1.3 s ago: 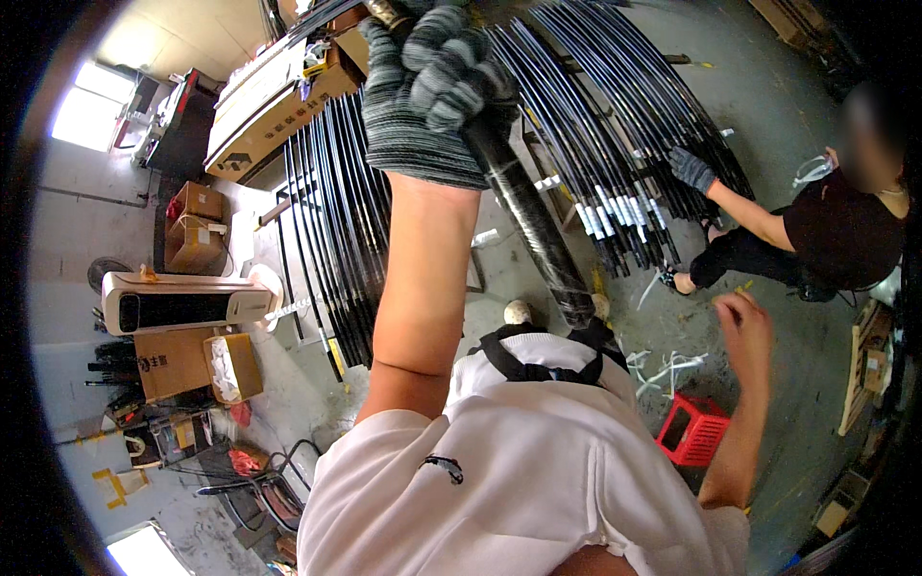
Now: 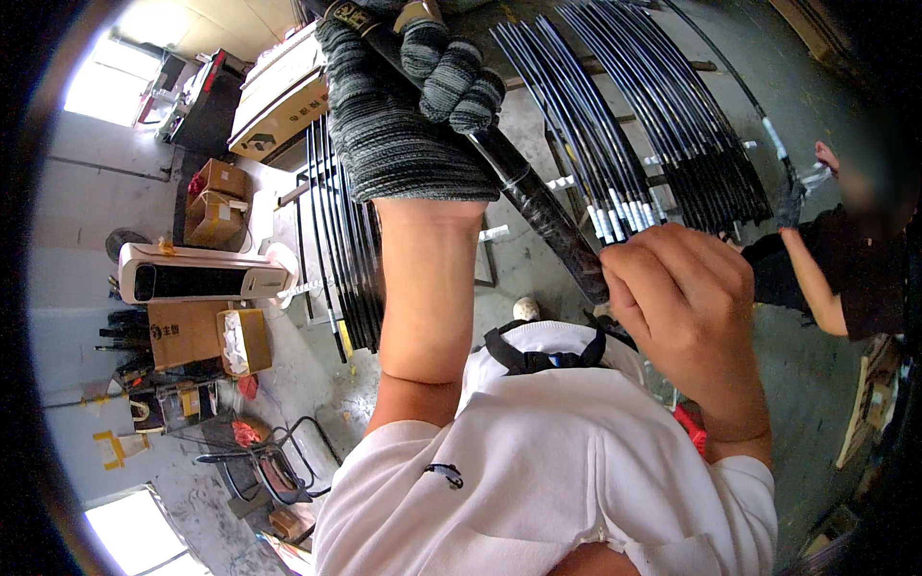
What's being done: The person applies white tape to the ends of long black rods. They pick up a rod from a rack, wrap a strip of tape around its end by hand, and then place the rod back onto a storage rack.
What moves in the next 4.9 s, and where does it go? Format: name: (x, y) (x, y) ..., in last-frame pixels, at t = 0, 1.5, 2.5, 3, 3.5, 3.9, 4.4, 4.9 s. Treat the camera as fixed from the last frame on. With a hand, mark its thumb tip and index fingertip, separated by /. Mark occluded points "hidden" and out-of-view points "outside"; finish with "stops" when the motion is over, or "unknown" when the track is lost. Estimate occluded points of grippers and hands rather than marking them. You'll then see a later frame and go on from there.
long black rod: (475, 137) (447, 191) (363, 154) (364, 152) (297, 125) (373, 112) (386, 149) (331, 237)
clear tape strip: (555, 230) (519, 286) (563, 259) (600, 228) (617, 264) (608, 279) (694, 295) hidden
left hand: (339, 26)/(404, 5) (325, 51)/(377, 49) (293, 106)/(310, 115) (281, 121)/(300, 134) (292, 108)/(308, 115) (281, 108)/(303, 106) (324, 83)/(346, 89) (347, 244)/(341, 244)
right hand: (635, 270)/(629, 256) (541, 348)/(574, 330) (603, 304)/(614, 304) (706, 299)/(715, 308) (715, 358)/(722, 366) (705, 445)/(720, 447) (772, 327)/(776, 341) (749, 403)/(750, 409)

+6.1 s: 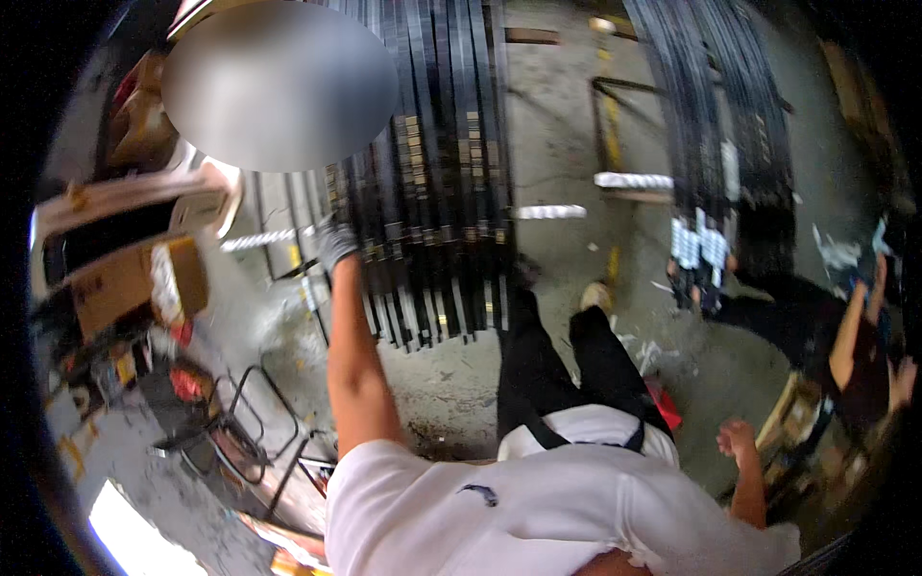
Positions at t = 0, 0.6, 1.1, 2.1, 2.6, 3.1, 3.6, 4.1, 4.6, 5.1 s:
long black rod: hidden (659, 168) (637, 167) (720, 98) (546, 72) (582, 56) (781, 92) (821, 175) (839, 205) (833, 216)
white tape strip: hidden (659, 235) (641, 226) (796, 352) (745, 389) (728, 399) hidden hidden hidden hidden
clear tape strip: hidden hidden hidden hidden hidden (722, 323) (814, 442) (823, 500) (846, 496) (844, 490)
left hand: (340, 221)/(336, 218) (653, 269)/(639, 259) (649, 258)/(641, 258) (745, 327)/(737, 297) (637, 218)/(632, 215) (715, 141)/(741, 168) unknown
right hand: (728, 420)/(727, 433) (723, 406)/(722, 405) (731, 399)/(731, 398) (803, 414)/(810, 414) unknown

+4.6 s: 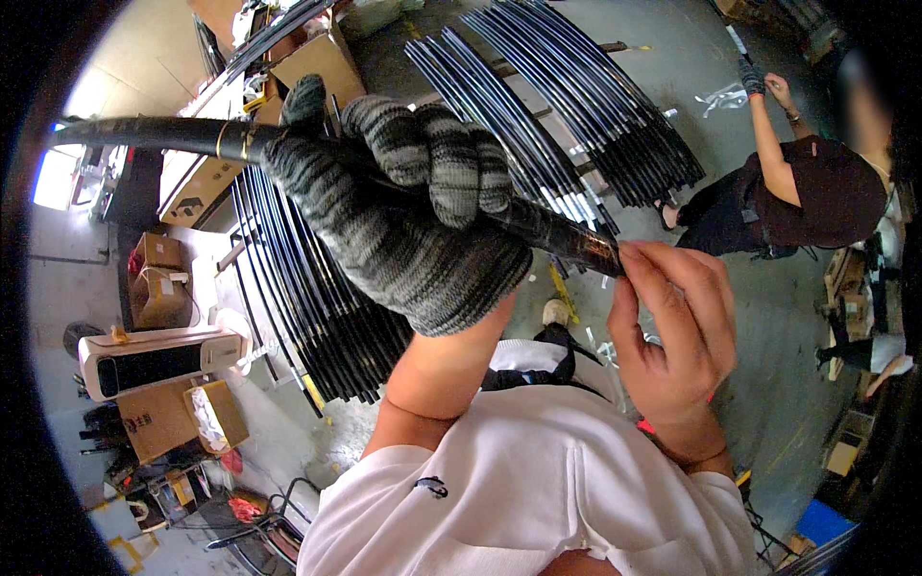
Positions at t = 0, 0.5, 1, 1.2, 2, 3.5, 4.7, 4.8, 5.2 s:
long black rod: (310, 148) (301, 160) (420, 105) (448, 110) (413, 132) (444, 138) (431, 131) (428, 140) (385, 154)
clear tape strip: (565, 238) (564, 236) (556, 286) (552, 286) (441, 343) (435, 323) hidden hidden (425, 304)
left hand: (351, 122)/(423, 100) (362, 111)/(432, 97) (403, 88)/(467, 91) (399, 91)/(465, 97) (288, 149)/(344, 169) (320, 176)/(331, 161) (432, 259)/(415, 198) (431, 263)/(417, 204) (392, 248)/(382, 199)
right hand: (631, 286)/(640, 250) (646, 275)/(633, 233) (558, 337)/(559, 328) (532, 350)/(546, 332) (471, 379)/(464, 358) (432, 362)/(433, 334) (450, 300)/(473, 301) (459, 297)/(481, 303) (460, 322)/(472, 326)

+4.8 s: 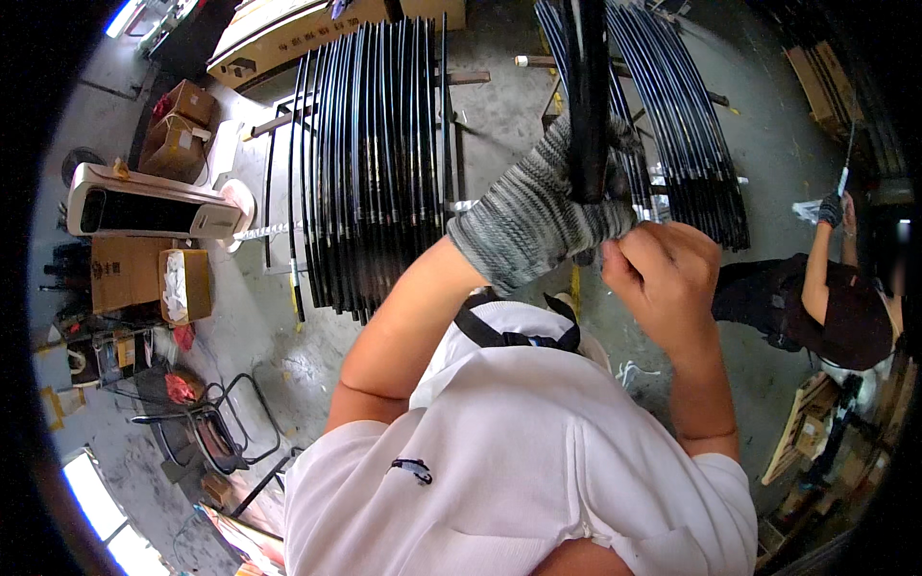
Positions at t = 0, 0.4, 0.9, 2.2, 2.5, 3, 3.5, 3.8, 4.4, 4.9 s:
long black rod: (588, 94) (529, 78) (415, 62) (314, 69) (331, 55) (296, 114) (341, 176) hidden hidden hidden
clear tape strip: hidden (576, 242) (595, 207) (608, 203) (623, 263) hidden hidden hidden hidden hidden
left hand: (612, 205)/(614, 145) (573, 171)/(569, 120) (435, 54)/(449, 58) (333, 37)/(350, 48) (350, 44)/(355, 52) (308, 116)/(315, 123) (359, 231)/(353, 233) (361, 242)/(346, 233) (344, 227)/(336, 225) (544, 252)/(540, 245)
right hand: (612, 250)/(639, 265) (604, 274)/(626, 283) (627, 270)/(640, 286) (716, 353)/(722, 366) (740, 350)/(741, 366) (669, 446)/(671, 450) (717, 392)/(718, 394) (709, 382)/(708, 387) (682, 383)/(683, 387) (658, 405)/(655, 409)

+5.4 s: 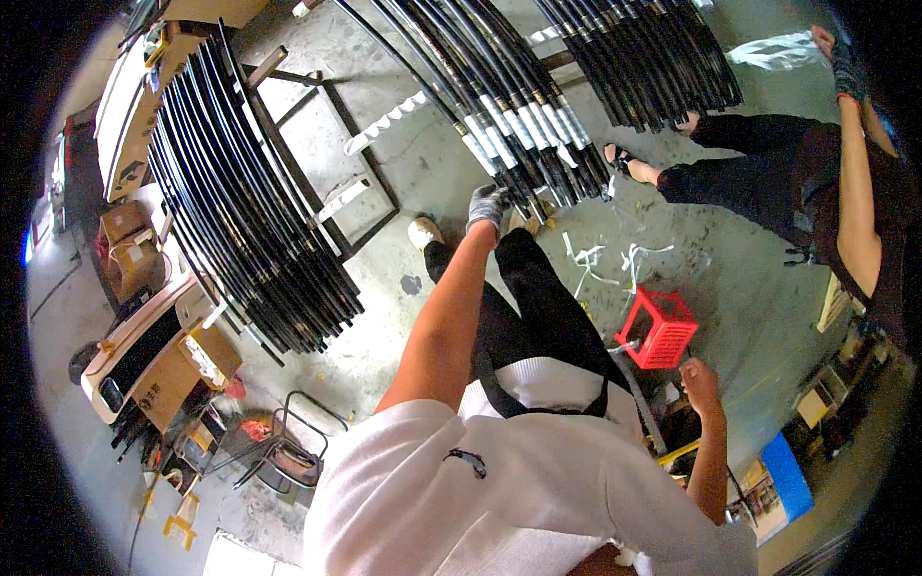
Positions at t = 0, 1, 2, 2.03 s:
long black rod: (436, 101) (332, 90) outside outside
white tape strip: (478, 154) (363, 206) (225, 363) (225, 359)
left hand: (502, 188)/(495, 181) (418, 286)/(415, 260) (403, 356)/(372, 251) (378, 371)/(361, 247)
right hand: (682, 367)/(682, 370) (594, 297)/(592, 286) (344, 524)/(378, 558) (344, 526)/(377, 560)

